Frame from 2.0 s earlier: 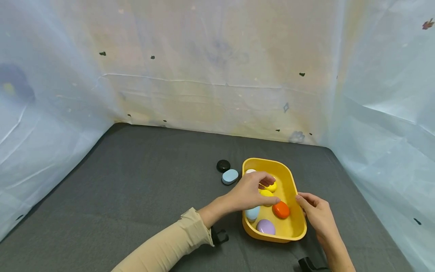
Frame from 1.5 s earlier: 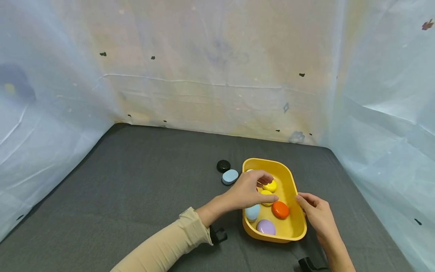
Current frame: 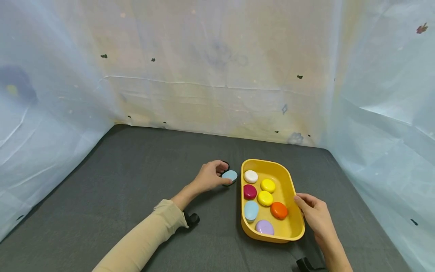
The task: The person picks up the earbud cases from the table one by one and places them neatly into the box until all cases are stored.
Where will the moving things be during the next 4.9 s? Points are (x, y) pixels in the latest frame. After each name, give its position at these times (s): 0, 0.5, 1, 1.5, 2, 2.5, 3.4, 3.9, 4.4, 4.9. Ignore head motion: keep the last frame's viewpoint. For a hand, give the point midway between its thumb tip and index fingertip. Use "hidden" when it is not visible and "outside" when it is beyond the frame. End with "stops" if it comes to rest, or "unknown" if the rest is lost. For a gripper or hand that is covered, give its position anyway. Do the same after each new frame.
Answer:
light blue oval earbud case: (230, 177) (230, 177) (230, 177) (230, 180) (228, 178) (226, 166) (234, 160) (242, 162) (252, 171) (259, 180)
left hand: (227, 175) (227, 176) (228, 178) (228, 180) (225, 178) (223, 167) (231, 161) (239, 164) (250, 172) (258, 181)

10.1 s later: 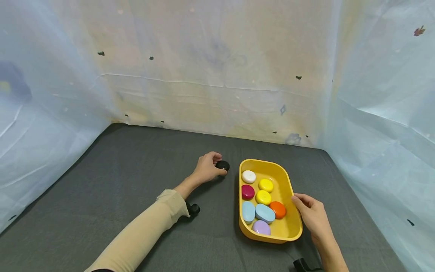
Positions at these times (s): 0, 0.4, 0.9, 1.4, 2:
black round earbud case: (222, 166) (224, 163) (229, 158) (239, 157) (252, 167)
left hand: (221, 165) (223, 162) (228, 157) (238, 157) (251, 168)

